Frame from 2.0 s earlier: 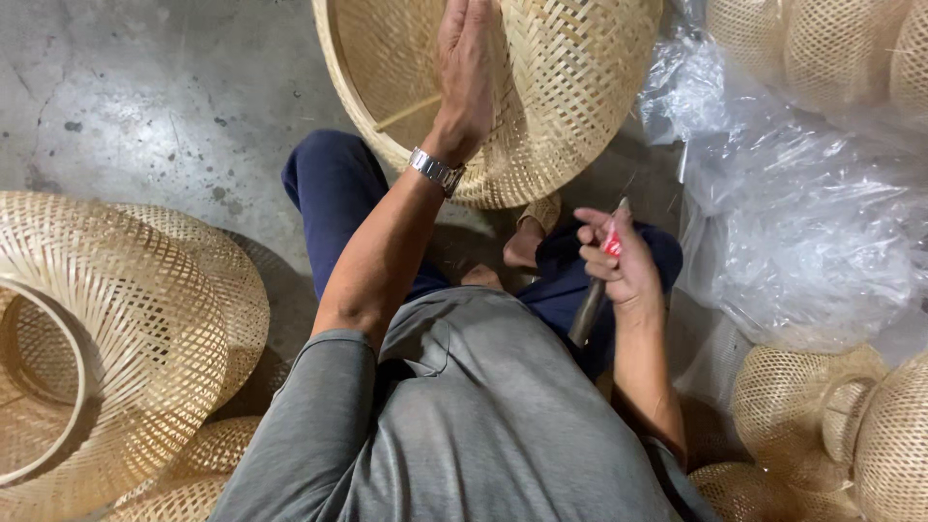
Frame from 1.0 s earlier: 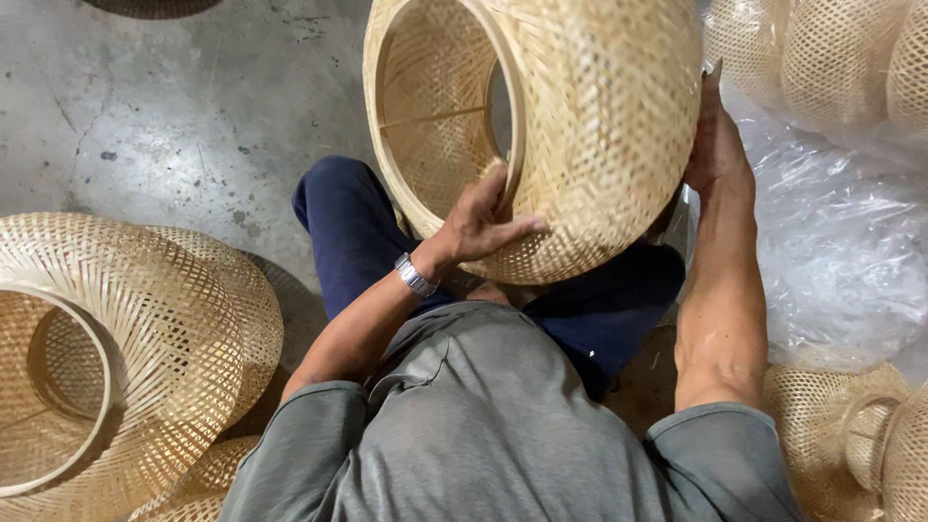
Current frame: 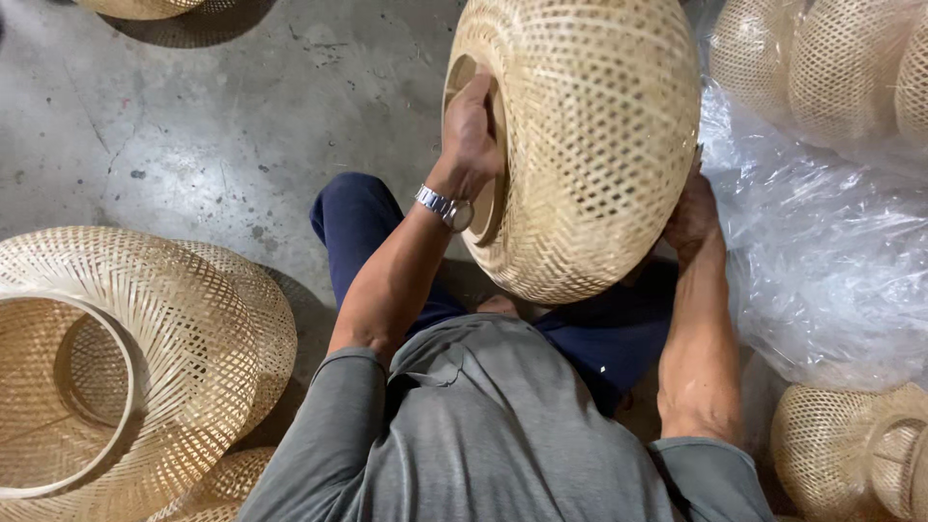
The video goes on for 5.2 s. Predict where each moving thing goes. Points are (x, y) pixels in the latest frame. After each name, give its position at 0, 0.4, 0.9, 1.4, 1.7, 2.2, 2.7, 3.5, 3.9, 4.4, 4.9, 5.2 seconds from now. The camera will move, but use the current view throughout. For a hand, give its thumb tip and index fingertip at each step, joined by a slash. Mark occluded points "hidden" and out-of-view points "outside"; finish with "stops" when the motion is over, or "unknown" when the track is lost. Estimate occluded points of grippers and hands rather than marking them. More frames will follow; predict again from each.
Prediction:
woven bamboo lampshade: (573, 138) (538, 107) (525, 102) (510, 97) (500, 91) (532, 109) (568, 133) (576, 113) (623, 80) (520, 80) (491, 95) (512, 107)
knife with small red glue bottle: (680, 191) (672, 201) (640, 295) (625, 285) (698, 174) (656, 144) (688, 167) (613, 252) (574, 278) (541, 282) (660, 246) (632, 256)
left hand: (469, 68)/(513, 69) (495, 89)/(523, 95) unknown
right hand: (694, 155)/(659, 165) (704, 136)/(668, 158) (669, 233)/(626, 251) (623, 245)/(611, 246) (700, 124)/(679, 125) (672, 71)/(638, 101) (660, 140)/(653, 137) (648, 194)/(630, 186) (624, 203)/(596, 214) (581, 219)/(560, 228) (687, 199)/(668, 184) (624, 218)/(625, 220)

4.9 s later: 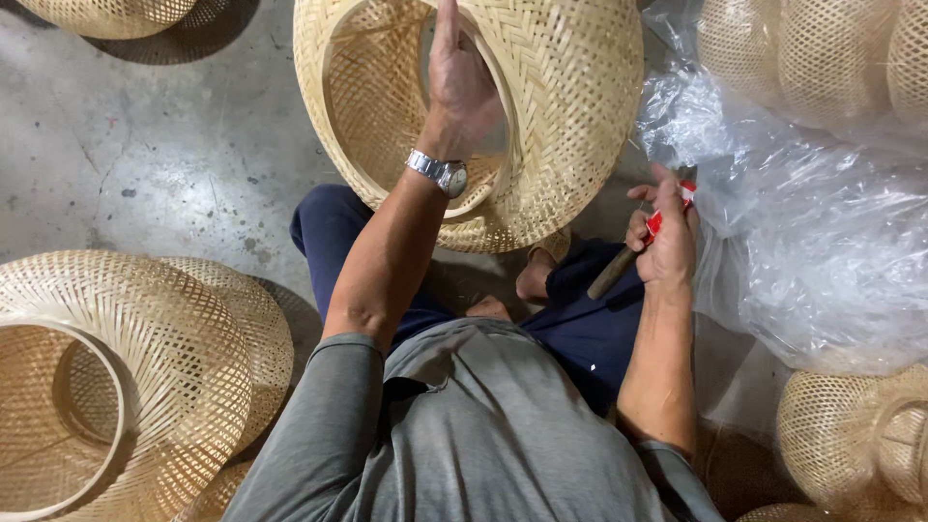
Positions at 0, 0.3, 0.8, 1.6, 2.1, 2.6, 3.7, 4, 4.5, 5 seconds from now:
woven bamboo lampshade: (470, 90) (491, 101) (495, 84) (495, 111) (503, 116) (533, 127) (524, 143) stops
knife with small red glue bottle: (650, 232) (622, 244) (612, 256) (627, 286) (671, 194) (719, 212) (741, 213) (746, 213) (719, 214) (690, 214)
left hand: (445, 3)/outside (467, 15)/(535, 11) (560, 93)/(569, 91) (480, 55)/(482, 45) (510, 61)/(497, 19) (560, 86)/(537, 25) (549, 102)/(525, 41) (537, 96)/(521, 45) (541, 97)/(526, 47) (541, 105)/(524, 49)
right hand: (673, 183)/(655, 169) (611, 206)/(613, 208) (624, 208)/(618, 223) (694, 252)/(634, 239) (661, 193)/(665, 171) (621, 185)/(656, 99) (756, 99)/(754, 59) (682, 166)/(725, 108) (616, 188)/(640, 104) (613, 189)/(627, 114)

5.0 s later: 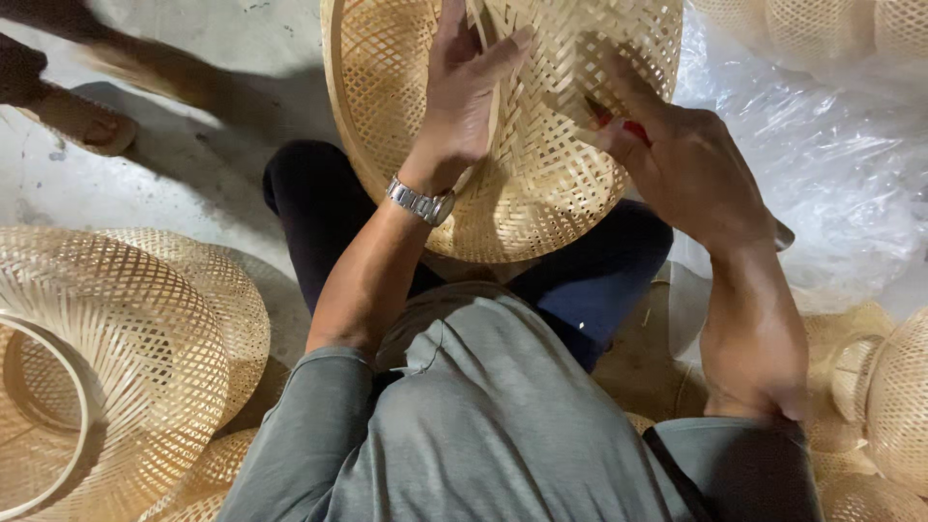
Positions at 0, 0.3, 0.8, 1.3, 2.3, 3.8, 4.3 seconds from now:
woven bamboo lampshade: (503, 94) (494, 100) (497, 109) (498, 105) (520, 99) (520, 74) (505, 86)
knife with small red glue bottle: (682, 164) (678, 171) (673, 173) (662, 155) (648, 131) (684, 189) (657, 201)
left hand: (519, 45)/outside (513, 45)/outside (510, 53)/outside (498, 44)/outside (476, 91)/(467, 18) outside (502, 7)/(529, 17)
right hand: (600, 140)/(615, 52) (581, 133)/(578, 91) (607, 106)/(590, 84) (784, 90)/(789, 95) (676, 51)/(655, 70) (709, 128)/(693, 108) (665, 129)/(653, 118)

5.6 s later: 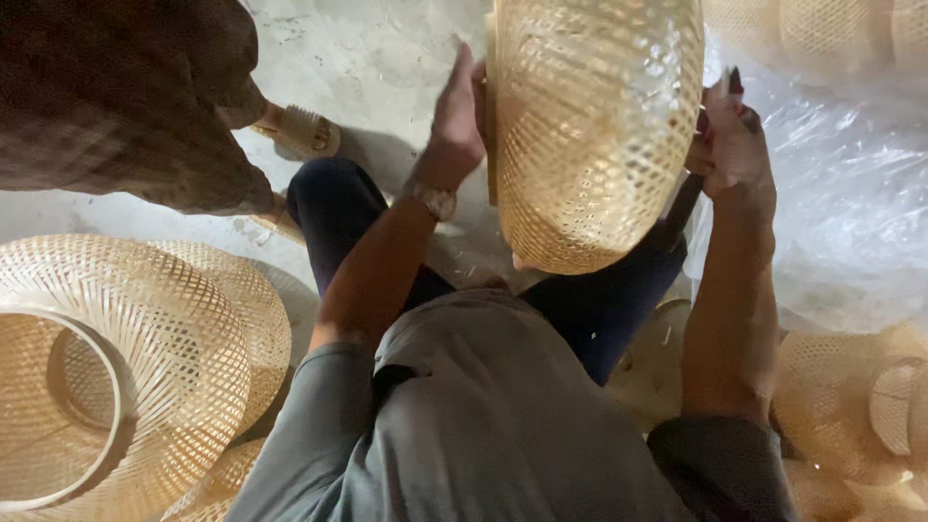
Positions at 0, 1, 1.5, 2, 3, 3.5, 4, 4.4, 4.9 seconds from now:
woven bamboo lampshade: (594, 109) hidden hidden hidden (585, 109) (582, 103) (559, 83) (602, 74) (567, 104)
knife with small red glue bottle: (702, 160) (653, 260) (638, 275) (654, 269) hidden hidden (712, 123) hidden hidden
right hand: (731, 97)/(711, 112) (697, 209)/(671, 215) (657, 228)/(650, 235) (682, 220)/(660, 223) (714, 104)/(659, 116) (692, 129)/(647, 146) (757, 45)/(686, 69) (758, 21)/(685, 32) (700, 106)/(645, 119)

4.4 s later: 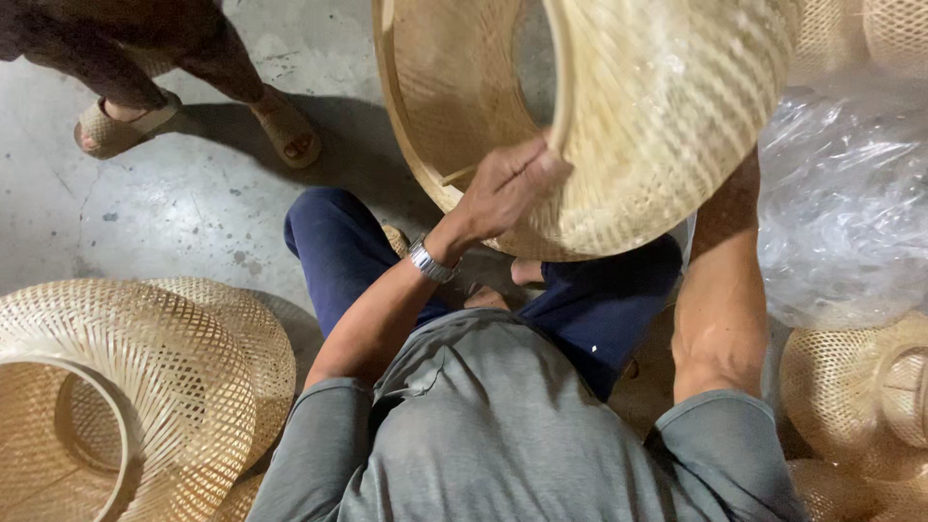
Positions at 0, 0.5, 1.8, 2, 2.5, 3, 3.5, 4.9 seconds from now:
woven bamboo lampshade: (587, 90) (556, 118) (493, 105) (472, 103) (479, 86) (469, 86) (464, 82) (513, 119)
knife with small red glue bottle: hidden hidden (588, 266) (599, 259) (603, 252) (649, 181) (678, 139) hidden
left hand: (541, 151)/(567, 135) (450, 47)/(495, 54) outside/(510, 2) outside (440, 11)/outside (515, 71)/(513, 48) (554, 132)/(542, 105) (537, 171)/(536, 137)
right hand: (735, 38)/(668, 49) (686, 119)/(634, 131) (617, 198)/(598, 210) (617, 207)/(584, 222) (623, 204)/(599, 211) (665, 118)/(639, 116) (673, 68)/(655, 92) (661, 50)/(634, 69)

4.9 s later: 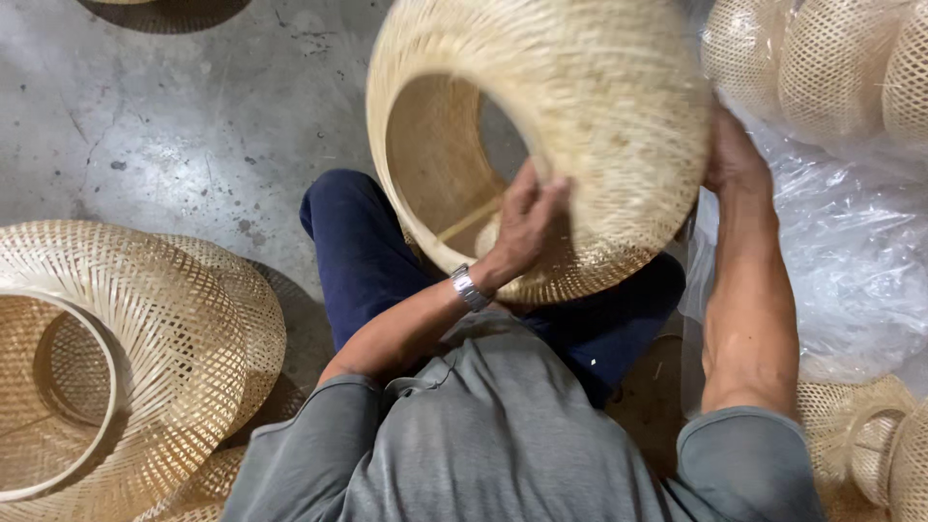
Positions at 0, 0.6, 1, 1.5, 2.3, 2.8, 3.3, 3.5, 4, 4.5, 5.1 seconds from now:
woven bamboo lampshade: (539, 130) (516, 114) (502, 118) (495, 107) (474, 68) (470, 63) (458, 86) (467, 90) (469, 78) (518, 79) (561, 74)
knife with small red glue bottle: hidden (617, 256) (589, 275) (594, 283) (588, 146) hidden hidden hidden (567, 241) (558, 271) (545, 292)
left hand: (560, 184)/(562, 152) (465, 79)/(504, 74) (524, 120)/(524, 98) (527, 129)/(526, 104) (549, 143)/(545, 112) (550, 152)/(540, 145) (541, 136)/(525, 104) (544, 136)/(530, 93) (544, 113)/(535, 76) (529, 100)/(542, 82) (549, 107)/(562, 103)
right hand: (690, 86)/(659, 100) (623, 205)/(620, 220) (600, 230)/(593, 246) (614, 242)/(608, 242) (562, 129)/(606, 60) (568, 133)/(574, 93) (554, 143)/(559, 126) (541, 164)/(546, 153) (531, 232)/(535, 231) (525, 265)/(526, 268) (524, 252)/(522, 258)

